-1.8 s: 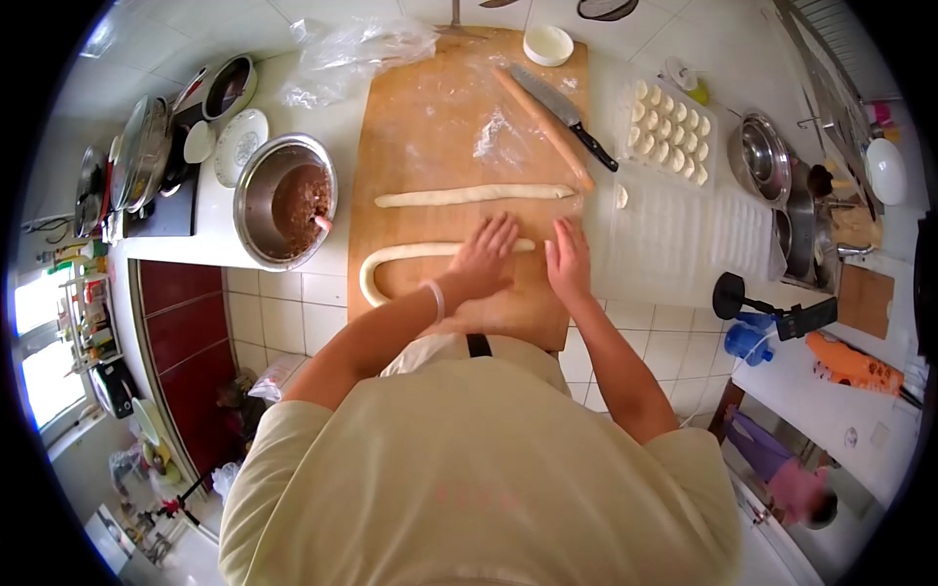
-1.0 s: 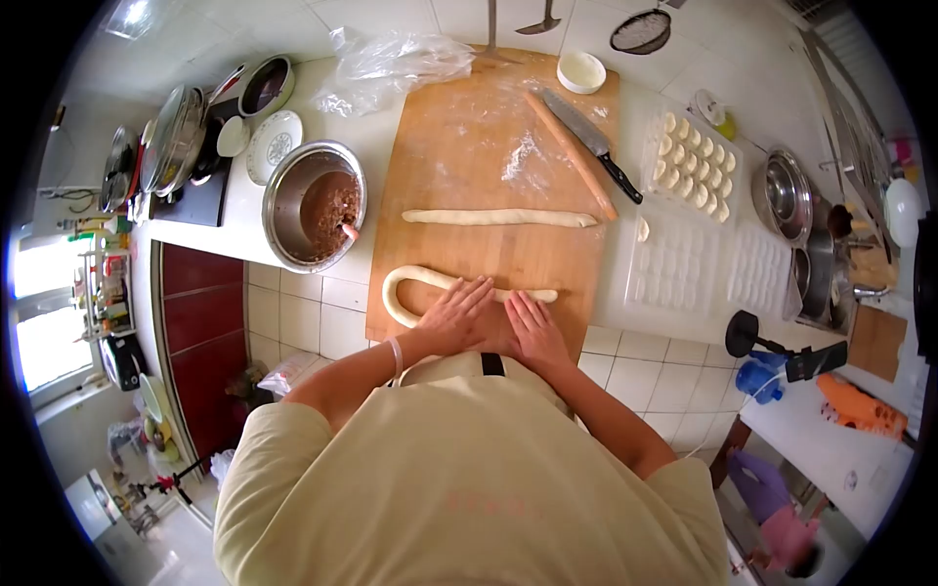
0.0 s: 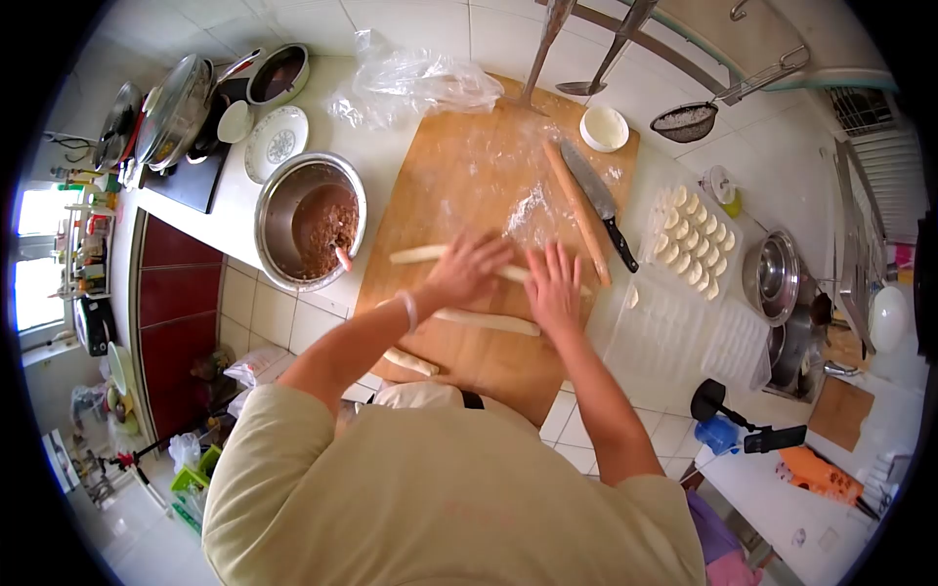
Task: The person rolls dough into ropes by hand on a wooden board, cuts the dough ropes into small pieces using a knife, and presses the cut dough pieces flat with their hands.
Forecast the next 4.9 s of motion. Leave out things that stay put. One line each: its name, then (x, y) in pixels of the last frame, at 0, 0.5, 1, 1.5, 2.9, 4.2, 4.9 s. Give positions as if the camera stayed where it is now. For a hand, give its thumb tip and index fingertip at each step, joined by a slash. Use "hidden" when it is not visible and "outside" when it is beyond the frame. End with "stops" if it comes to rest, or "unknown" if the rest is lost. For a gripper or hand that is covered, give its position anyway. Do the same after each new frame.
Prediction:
shorter dough rope: (492, 265) (486, 268) (491, 264) (491, 264) (491, 264) (483, 267) (486, 291)
wooden rolling pin: (579, 209) (577, 202) (574, 189) (578, 197) stops
left hand: (495, 288)/(509, 250) (484, 283)/(494, 242) (546, 252)/(568, 216) (469, 199)/(461, 162) (508, 138)/(530, 142) (498, 266)/(506, 232) (479, 300)/(503, 276)
right hand: (527, 279)/(530, 250) (550, 266)/(560, 238) (587, 224)/(594, 201) (605, 138)/(613, 126) (517, 144)/(517, 146) (506, 260)/(517, 235) (513, 306)/(518, 278)

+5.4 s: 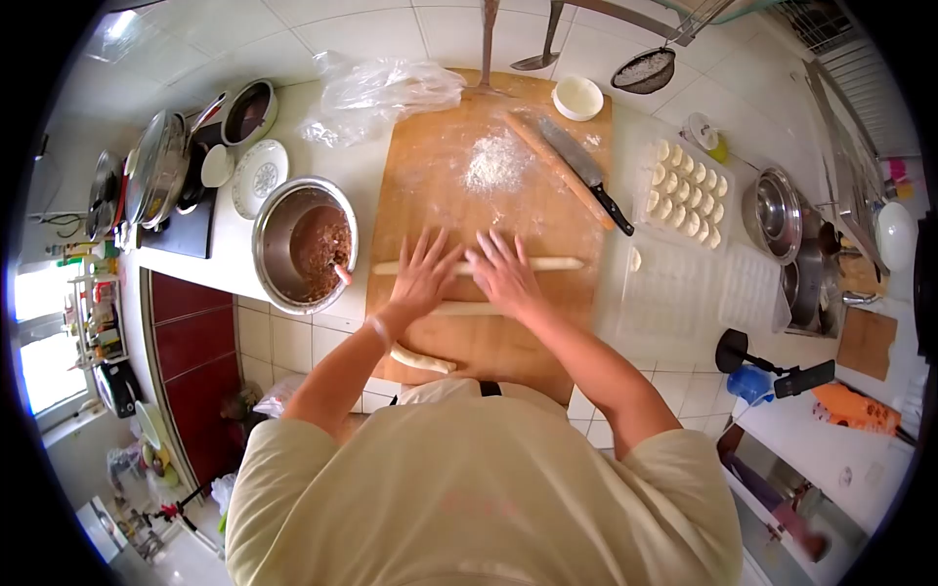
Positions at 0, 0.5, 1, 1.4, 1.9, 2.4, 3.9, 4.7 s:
long dough rope: (443, 308) (443, 308) (414, 300) (446, 293) (450, 288) (463, 295) (489, 313) (482, 308)
shorter dough rope: (478, 267) (478, 280) (478, 237) stops
left hand: (450, 273)/(456, 242) (428, 289)/(430, 259) (411, 339)/(399, 311) (434, 327)/(433, 301) (402, 339)/(412, 316) (460, 323)/(455, 288) (485, 343)/(486, 319) (481, 325)/(469, 289)
right hand: (478, 279)/(473, 254) (523, 291)/(518, 265) (495, 320)/(492, 297) (547, 329)/(552, 308) (557, 333)/(564, 312) (556, 331)/(569, 314) (560, 315)/(558, 293) (515, 297)/(522, 268)

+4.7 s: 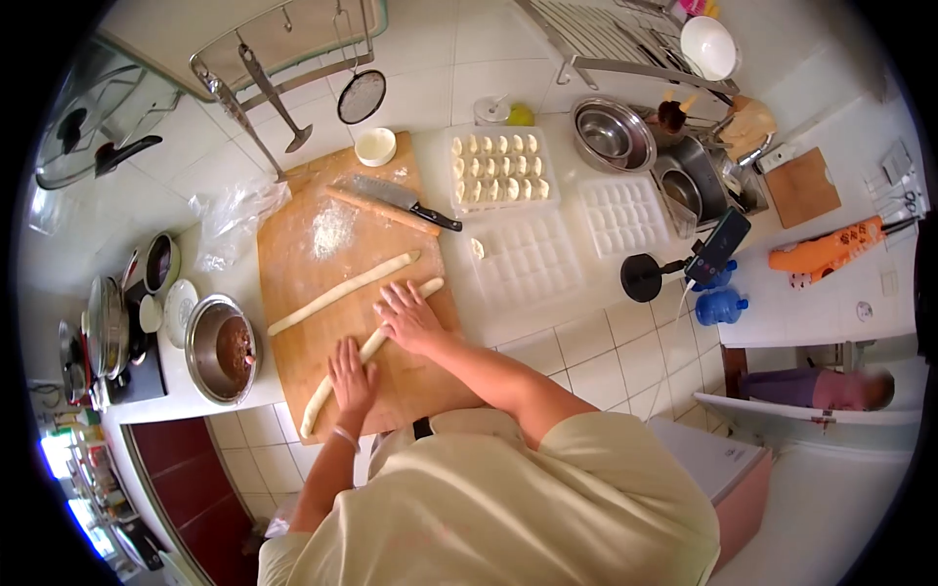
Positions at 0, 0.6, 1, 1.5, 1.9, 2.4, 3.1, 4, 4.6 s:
long dough rope: (369, 347) (354, 354) (366, 369) (363, 368) (363, 368) (363, 368) (359, 371) (360, 365) (366, 351)
shorter dough rope: (344, 289) (344, 289) (344, 289) (332, 313) (328, 328) (328, 320) (320, 302) stops
left hand: (369, 359)/(345, 332) (358, 366)/(338, 337) (349, 395)/(340, 377) (310, 359)/(304, 344) (336, 319)/(310, 297) (328, 316)/(309, 289) (335, 405)/(321, 382) (361, 388)/(341, 357) (329, 405)/(316, 386)
right hand: (380, 322)/(377, 296) (391, 327)/(384, 301) (405, 346)/(401, 332) (387, 276)/(374, 267) (330, 296)/(319, 282) (341, 286)/(328, 263) (405, 347)/(387, 334) (399, 331)/(382, 313) (433, 277)/(418, 267)

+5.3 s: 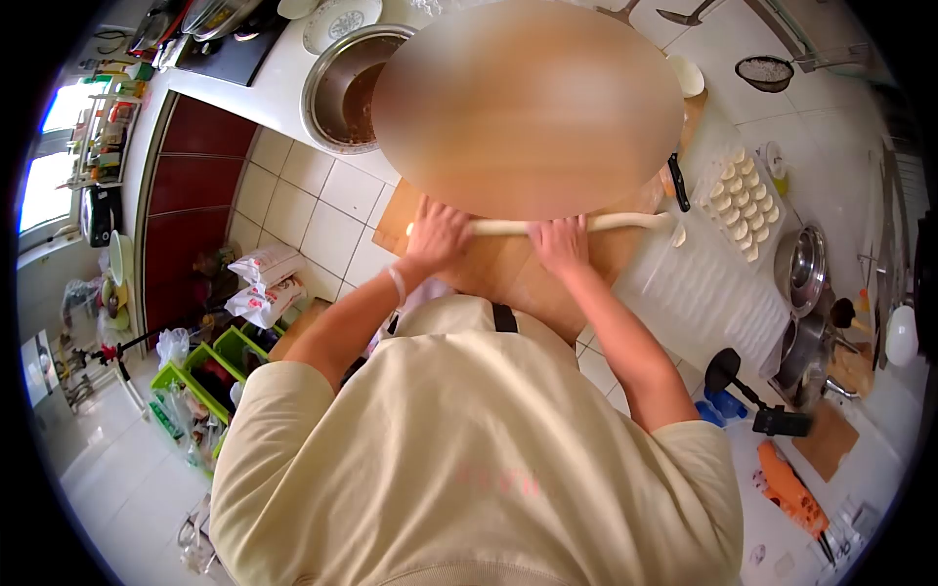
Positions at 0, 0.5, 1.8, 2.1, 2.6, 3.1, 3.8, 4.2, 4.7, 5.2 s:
long dough rope: (528, 227) (573, 219) (594, 229) (591, 228) (586, 238) (581, 263) (471, 183) (462, 186) (475, 215) (552, 192)
left hand: (472, 234)/(477, 200) (453, 223)/(462, 189) (509, 248)/(519, 212) (513, 234)/(521, 198) (529, 234)/(531, 196) (512, 274)/(517, 238) (484, 251)/(489, 258) (478, 191)/(491, 171) (519, 251)/(535, 205) (502, 149)/(507, 120)
right hand: (528, 224)/(528, 197) (536, 207)/(543, 177) (592, 270)/(596, 264) (664, 299)/(673, 300) (680, 312)/(686, 313) (598, 262)/(615, 238) (530, 200)/(539, 180) (580, 221)/(582, 202) (547, 245)/(565, 215) (587, 152)/(583, 132)

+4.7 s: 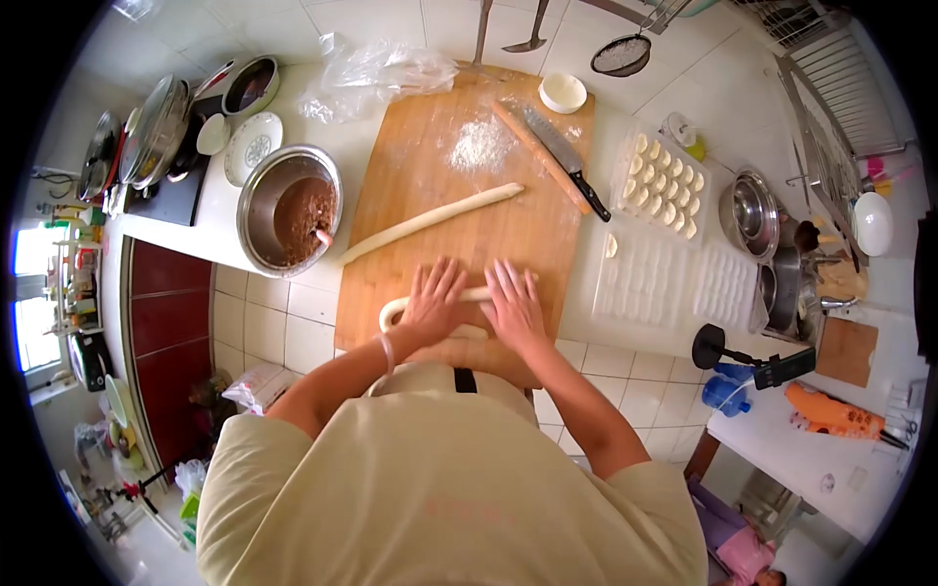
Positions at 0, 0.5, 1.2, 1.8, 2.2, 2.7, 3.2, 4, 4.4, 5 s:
long dough rope: (396, 306) (454, 246) stops
shorter dough rope: (432, 217) (426, 220) (446, 241) (433, 238) (434, 238) (432, 238) (424, 238) (419, 248) (431, 228) (436, 230)
black-handled kitchen knife: (569, 161) (569, 161) (566, 155) (565, 199) (513, 198) (512, 193) (498, 199) (489, 207) (521, 184) (508, 199)
left hand: (462, 318)/(461, 272) (416, 231)/(411, 204) (423, 262)/(422, 240) (496, 207)/(495, 193) (495, 202)/(491, 194) (490, 205)/(485, 194) (484, 195)/(475, 192) (479, 218)/(475, 206) (492, 191)/(484, 178) (492, 204)/(492, 203)
right hand: (483, 305)/(489, 272) (491, 206)/(482, 189) (575, 168)/(573, 156) (555, 206)/(561, 196) (530, 225)/(538, 227) (522, 216)/(529, 216) (512, 215)/(515, 216) (501, 227)/(508, 225) (527, 204)/(534, 205) (515, 215)/(522, 214)

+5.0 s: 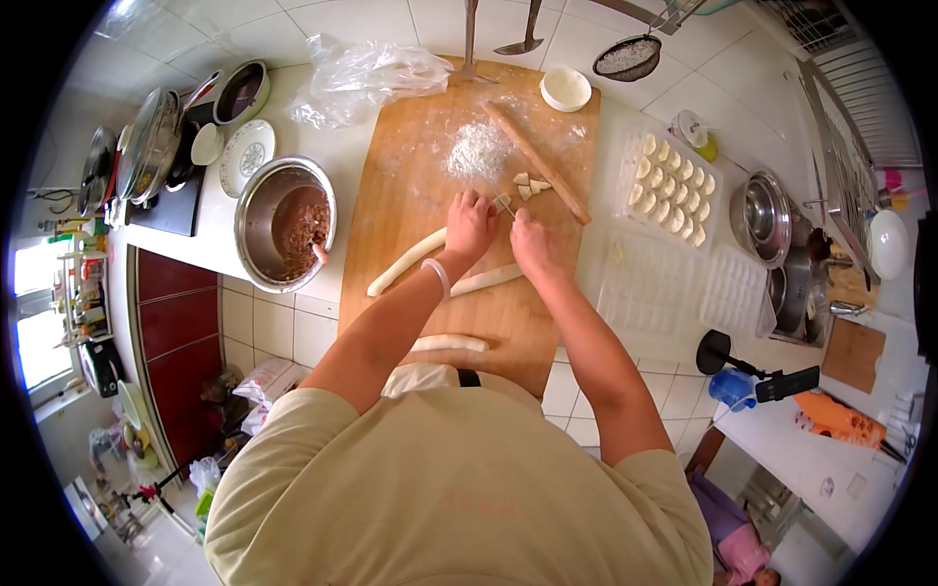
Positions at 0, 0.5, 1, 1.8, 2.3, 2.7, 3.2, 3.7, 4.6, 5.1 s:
black-handled kitchen knife: (507, 207) (495, 196) (486, 194) (501, 192) (494, 200) (487, 198) (480, 201) (482, 196) (464, 202) (464, 206)
left hand: (491, 214)/(490, 212) (475, 209)/(468, 201) (474, 214)/(467, 207) (467, 209)/(463, 191) (484, 215)/(481, 212) (481, 217)/(481, 210) (466, 209)/(459, 201) (456, 214)/(450, 203) (450, 223)/(447, 220) (446, 231)/(440, 217)
right hand: (514, 224)/(522, 223) (505, 218)/(514, 217) (496, 209)/(503, 207) (507, 212)/(514, 213) (503, 222)/(512, 221) (502, 220)/(507, 221) (492, 222)/(501, 219) (487, 214)/(495, 213) (474, 222)/(483, 222) (473, 225)/(481, 223)

